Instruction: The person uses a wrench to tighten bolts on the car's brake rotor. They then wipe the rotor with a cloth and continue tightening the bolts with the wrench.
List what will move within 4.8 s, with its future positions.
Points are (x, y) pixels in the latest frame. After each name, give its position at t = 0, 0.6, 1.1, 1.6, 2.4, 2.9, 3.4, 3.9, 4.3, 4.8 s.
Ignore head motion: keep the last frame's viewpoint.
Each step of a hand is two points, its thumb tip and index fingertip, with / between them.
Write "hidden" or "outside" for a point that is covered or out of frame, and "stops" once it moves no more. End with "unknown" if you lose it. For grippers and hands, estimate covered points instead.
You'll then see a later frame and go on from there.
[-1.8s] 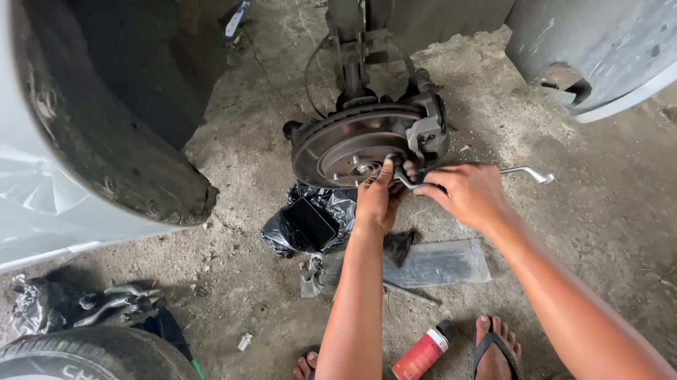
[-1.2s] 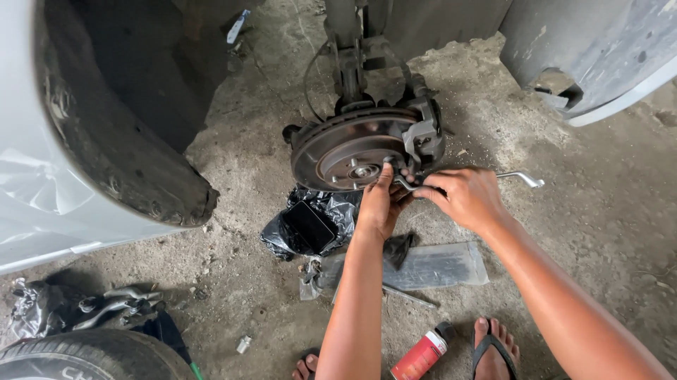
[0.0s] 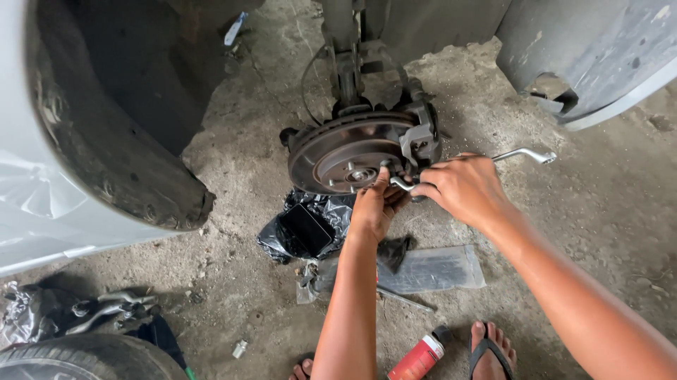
silver offset ring wrench: (473, 167) (467, 174) (473, 169) (469, 176) (462, 185) (463, 182) (469, 175) (472, 169) (469, 184) (465, 186)

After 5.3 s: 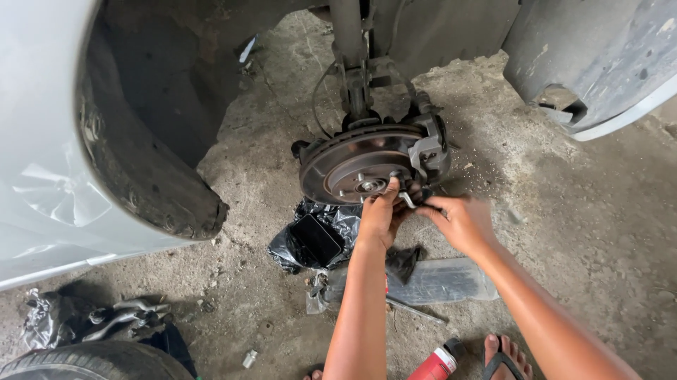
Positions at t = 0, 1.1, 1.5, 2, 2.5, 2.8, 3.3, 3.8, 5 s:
silver offset ring wrench: (461, 206) (459, 212) (463, 203) (477, 192) (486, 181) (461, 205) (469, 212) (479, 191) (479, 186)
right hand: (421, 211)/(421, 215) (415, 212)/(420, 214) (420, 207)/(424, 208) (425, 203)/(430, 206) (433, 195)/(438, 193) (428, 203)/(428, 202) (425, 212)/(410, 208) (419, 208)/(418, 207) (412, 206)/(418, 210)

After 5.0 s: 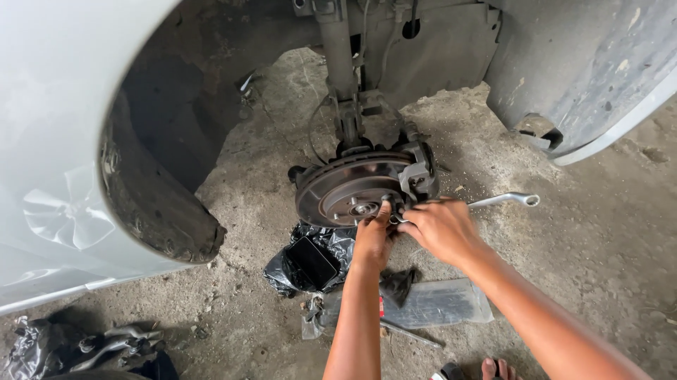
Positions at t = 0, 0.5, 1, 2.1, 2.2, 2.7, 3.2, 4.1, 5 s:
silver offset ring wrench: (465, 208) (466, 206) (468, 206) (466, 209) (459, 217) (465, 209) (467, 208) (453, 236) (439, 239)
right hand: (404, 228)/(409, 231) (409, 223)/(409, 224) (413, 225)/(410, 227) (406, 226)/(408, 228) (406, 230)/(409, 230) (410, 225)/(416, 225) (411, 226)/(415, 229) (402, 234)/(403, 236) (399, 230)/(400, 241)

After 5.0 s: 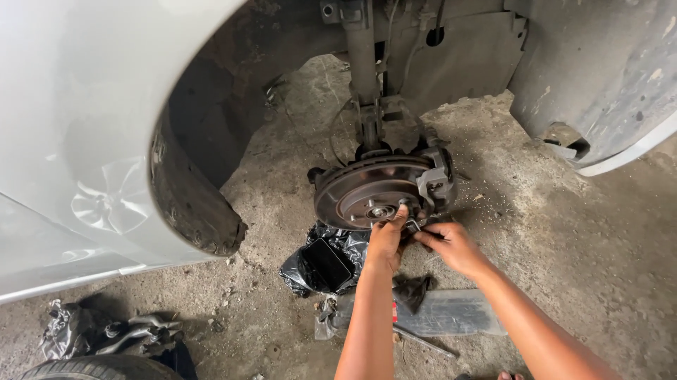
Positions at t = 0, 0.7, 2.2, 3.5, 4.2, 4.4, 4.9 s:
silver offset ring wrench: (455, 241) (434, 284) hidden (448, 336) stops
dark dirty cloth: (411, 290) (411, 290) (413, 292) (371, 196) (364, 198) (382, 166) (381, 167)
dark metal socket: (409, 208) (407, 216) hidden (393, 284) stops
left hand: (403, 204)/(406, 210) (412, 212)/(414, 222) (395, 299)/(397, 305) (360, 213)/(348, 202) (358, 202)/(352, 191) (374, 179)/(367, 164) (360, 185)/(358, 174)
right hand: (415, 232)/(415, 243) (416, 255)/(417, 272) (425, 327)/(424, 321) (398, 200)/(388, 190) (378, 187)/(369, 188) (410, 172)/(405, 170) (409, 172)/(405, 175)

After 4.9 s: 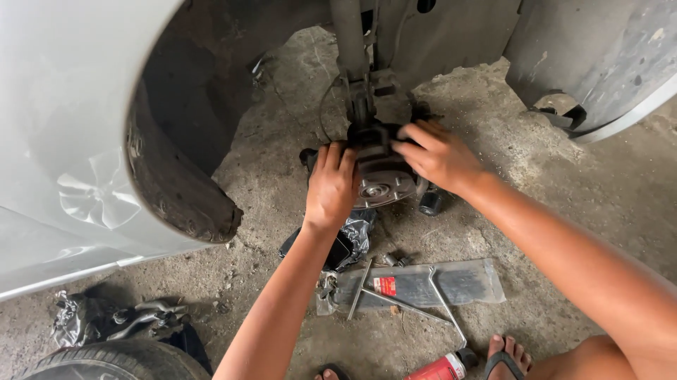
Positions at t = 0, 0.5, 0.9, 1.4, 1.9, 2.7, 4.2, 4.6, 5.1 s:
dark dirty cloth: (376, 144) (386, 160) (367, 164) (399, 147) (398, 147) (316, 183) (344, 213) (369, 214) (382, 218)
left hand: (354, 164)/(352, 152) (363, 184)/(363, 172) (361, 185)/(348, 170) (379, 155)/(380, 146) (383, 148)/(375, 145) (342, 172)/(319, 178) (336, 201)/(334, 203) (363, 208)/(367, 209) (379, 206)/(380, 210)
right hand: (404, 148)/(400, 151) (403, 174)/(405, 175) (386, 173)/(386, 173) (415, 169)/(409, 152) (408, 169)/(412, 157) stops

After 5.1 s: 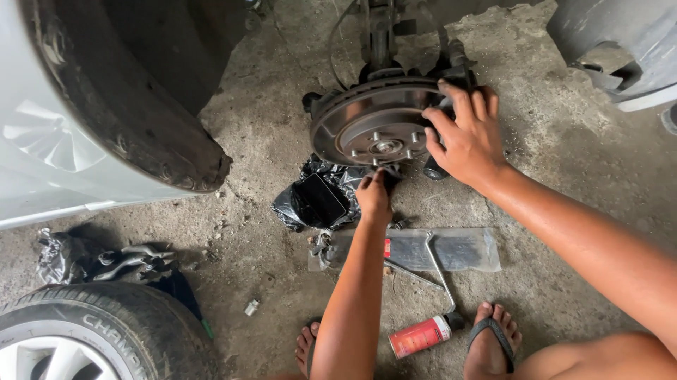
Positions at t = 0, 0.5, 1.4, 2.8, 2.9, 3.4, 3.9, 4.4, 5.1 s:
dark dirty cloth: (387, 179) (404, 173) (405, 168) (392, 238) (396, 238) stops
dark metal socket: (395, 224) (395, 224) (395, 224) (395, 224) (395, 224) (433, 168) (414, 160) stops
left hand: (385, 166)/(385, 171) (393, 165)/(397, 171) (407, 154)/(403, 169) (383, 229)/(382, 228) (385, 222)/(384, 221) (401, 158)/(408, 164) (397, 149)/(404, 160) (410, 145)/(415, 160) (410, 145)/(412, 160)
right hand: (428, 128)/(430, 116) (432, 131)/(432, 114) (433, 131)/(432, 115) (405, 230)/(410, 224) (413, 225)/(414, 220) (421, 178)/(434, 174) (406, 165)/(422, 161) unknown

